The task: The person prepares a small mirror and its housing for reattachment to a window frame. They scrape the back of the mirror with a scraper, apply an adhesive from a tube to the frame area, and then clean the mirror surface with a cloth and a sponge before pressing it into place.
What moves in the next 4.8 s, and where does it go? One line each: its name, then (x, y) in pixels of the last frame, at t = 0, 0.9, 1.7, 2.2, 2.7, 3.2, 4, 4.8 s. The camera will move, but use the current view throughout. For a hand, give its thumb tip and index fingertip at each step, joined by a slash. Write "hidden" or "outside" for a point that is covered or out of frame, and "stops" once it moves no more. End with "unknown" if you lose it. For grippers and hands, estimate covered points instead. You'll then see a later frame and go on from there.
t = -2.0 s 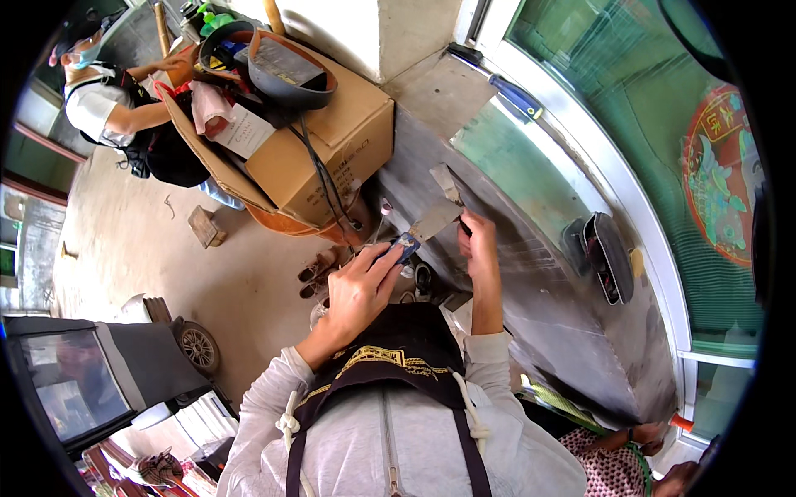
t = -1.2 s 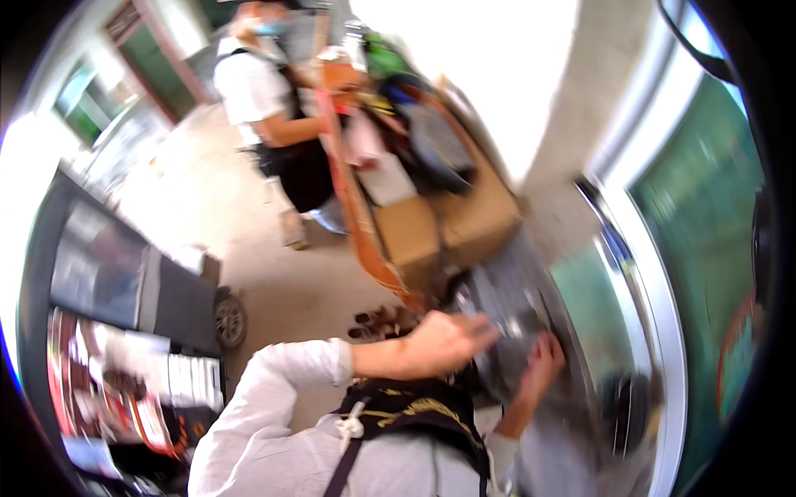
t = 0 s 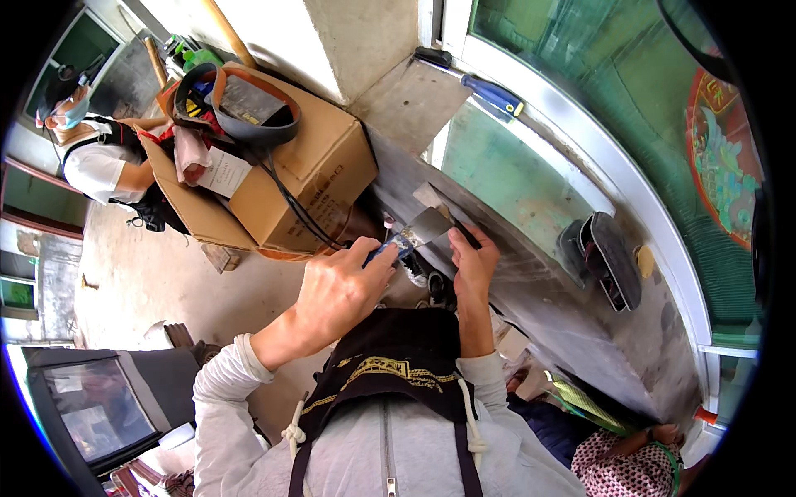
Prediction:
wide putty knife with blue handle: (405, 240) (403, 245) (400, 230) (405, 228) (412, 224) (410, 219) (388, 251) (398, 274)
left hand: (388, 270)/(395, 245) (384, 277)/(391, 253) (374, 267)/(388, 242) (376, 263)/(396, 237) (380, 258)/(402, 234) (377, 259)/(403, 232) (366, 275)/(367, 255) (383, 308)/(378, 293)
right hand: (451, 227)/(454, 222) (456, 219)/(459, 215) (456, 216)/(457, 215) (458, 217)/(456, 215) (457, 217)/(455, 216) (460, 216)/(457, 215) (447, 226)/(458, 247) (455, 223)/(428, 232)

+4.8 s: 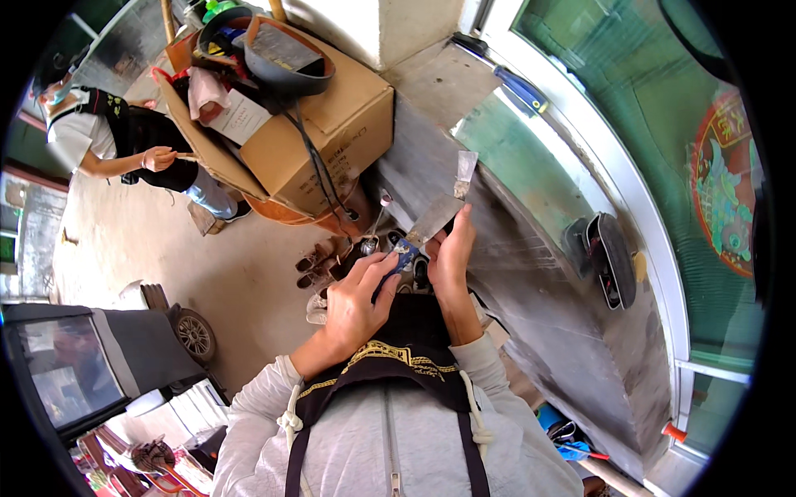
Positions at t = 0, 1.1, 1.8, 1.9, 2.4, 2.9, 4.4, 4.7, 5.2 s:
wide putty knife with blue handle: (413, 242) (411, 247) (424, 228) (417, 241) (413, 247) (376, 260) (357, 213) (315, 235) (294, 253)
narrow scraper with black handle: (460, 190) (460, 203) (461, 202) (460, 204) (464, 202) (473, 75) (482, 79) stops
dark gray zip case: (611, 260) (611, 260) (611, 260) (611, 260) (611, 260) (611, 260) (571, 162) (450, 94) (427, 58)
left hand: (393, 277)/(391, 259) (388, 270)/(390, 250) (392, 253)/(395, 233) (383, 266)/(386, 247) (384, 274)/(386, 256) (347, 282)/(344, 264) (335, 244)/(324, 205) (311, 269)/(293, 237) (297, 290)/(279, 265)
right hand: (470, 202)/(442, 208) (465, 218)/(439, 226) (465, 221)/(438, 231) (465, 218)/(439, 228) (469, 219)/(445, 233) (476, 77)/(487, 81) (575, 202)/(600, 133) (489, 108)/(461, 68) (459, 79)/(448, 49)

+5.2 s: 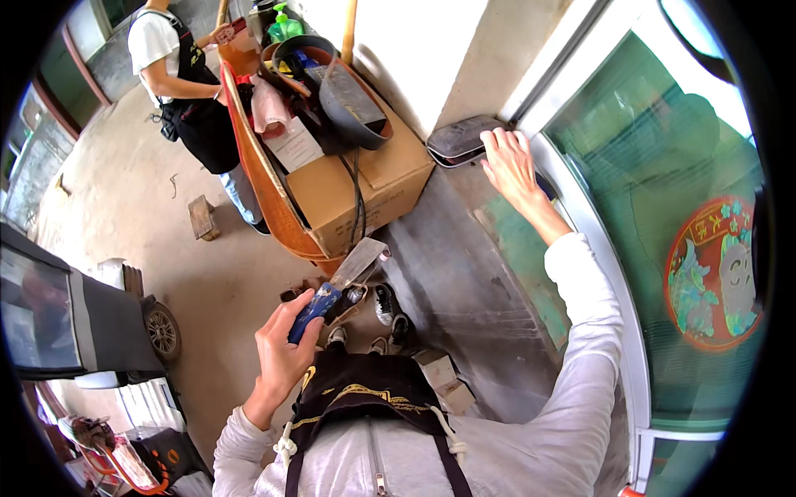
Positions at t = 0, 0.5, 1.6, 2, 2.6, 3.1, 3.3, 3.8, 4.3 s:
wide putty knife with blue handle: (336, 286) (421, 276) (454, 291) (541, 297) (577, 265) (565, 196) (558, 208) (558, 208) hidden
round gold jar lid: (609, 341) (609, 341) (619, 329) (594, 328) (597, 330) (594, 330) (595, 332) (588, 267) (499, 161)
small clear glass jar: hidden (614, 338) (614, 338) (613, 339) (615, 332) (605, 327) (601, 328) (596, 277) hidden
left hand: (318, 318)/(309, 292) (370, 294)/(373, 264) (404, 302)/(412, 275) (468, 289)/(484, 267) (507, 255)/(529, 235) (524, 170)/(543, 166) (524, 185)/(549, 177) (482, 244)/(495, 233) (371, 318)/(376, 307)
right hand: (487, 165)/(486, 138) (547, 300)/(554, 283) (612, 335)/(628, 318) (586, 339)/(601, 315) (585, 339)/(605, 317) (581, 337)/(604, 318) (582, 340)/(600, 316) (575, 278)/(588, 252) (492, 173)/(502, 146)

